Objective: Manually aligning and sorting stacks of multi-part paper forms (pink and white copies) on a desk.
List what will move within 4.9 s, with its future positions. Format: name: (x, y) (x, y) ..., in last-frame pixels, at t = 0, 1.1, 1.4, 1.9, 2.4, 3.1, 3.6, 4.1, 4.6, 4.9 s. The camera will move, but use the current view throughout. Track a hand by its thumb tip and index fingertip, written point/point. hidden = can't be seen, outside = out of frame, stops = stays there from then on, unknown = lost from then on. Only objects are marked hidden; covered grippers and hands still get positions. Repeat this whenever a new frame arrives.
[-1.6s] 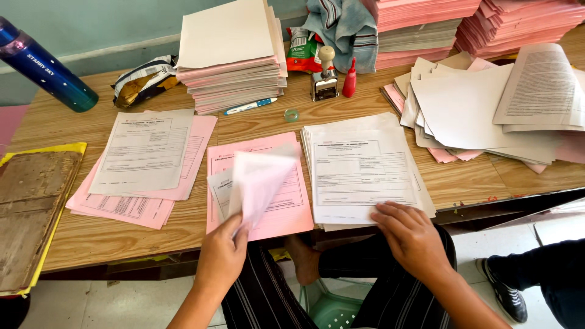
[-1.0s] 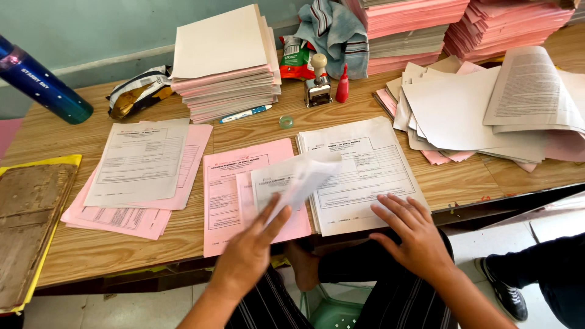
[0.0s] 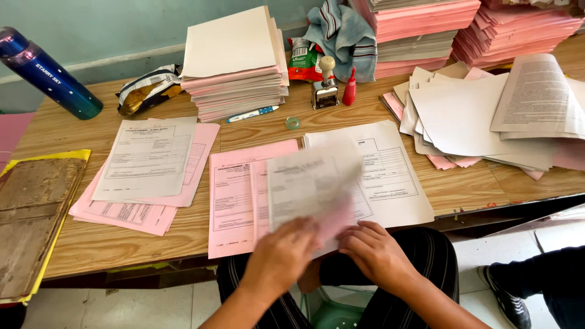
bundle of pink and white forms: (309, 190) (254, 190) (304, 183) (288, 161) (261, 200) (317, 198) (254, 204) (288, 185) (276, 182) (262, 203)
white printed form: (375, 174) (356, 180) (336, 200) hidden hidden hidden hidden hidden hidden hidden
white printed form: hidden hidden hidden hidden hidden (366, 169) (362, 178) (337, 203) hidden hidden
left hand: (319, 248)/(316, 226) (269, 227)/(267, 220) (320, 235)/(327, 201) (272, 207)/(297, 195) (274, 250)/(279, 231) (298, 235)/(321, 206) (272, 251)/(273, 242) (317, 237)/(313, 214) (264, 215)/(281, 210) (274, 247)/(280, 238)
right hand: (343, 250)/(344, 247) (375, 233)/(370, 227) (351, 246)/(345, 245) (394, 236)/(387, 228) (388, 236)/(381, 225) (362, 244)/(368, 213) (384, 231)/(380, 226) (347, 249)/(339, 246) (382, 233)/(380, 227) (380, 229)/(376, 226)

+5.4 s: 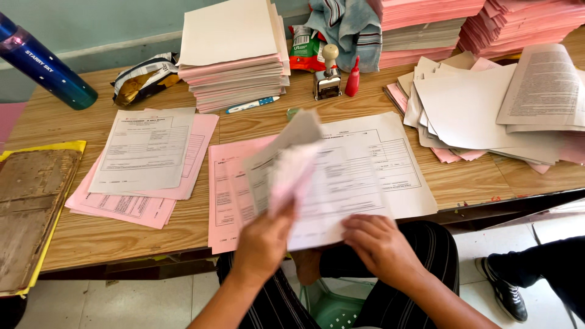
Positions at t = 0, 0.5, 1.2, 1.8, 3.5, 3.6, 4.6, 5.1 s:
bundle of pink and white forms: (282, 171) (279, 166) (266, 172) (279, 173) (253, 194) (254, 193) (345, 183) (258, 176)
white printed form: (384, 164) (384, 164) (345, 186) hidden hidden hidden hidden hidden
left hand: (297, 217)/(302, 202) (270, 213)/(293, 202) (280, 210)/(282, 208) (269, 207)/(288, 193) (291, 251)/(281, 229) (285, 248)/(281, 228) (347, 215)/(365, 200) (283, 231)/(282, 218)
right hand: (348, 241)/(344, 237) (389, 227)/(384, 216) (358, 238)/(353, 233) (391, 226)/(384, 215) unknown

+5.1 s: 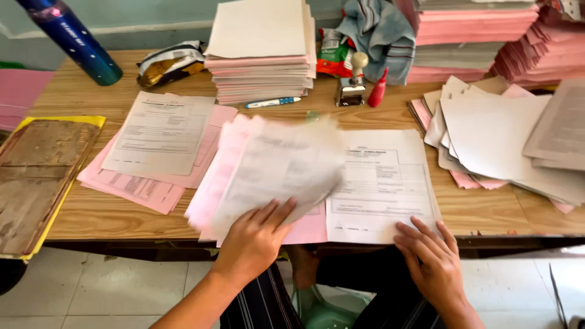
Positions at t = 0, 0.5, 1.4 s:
bundle of pink and white forms: (274, 178) (270, 193) (305, 152)
left hand: (292, 236)/(292, 224) (290, 243)/(279, 237) (292, 186)/(323, 168)
right hand: (402, 245)/(398, 244) (400, 238)/(395, 230) (394, 248)/(391, 227)

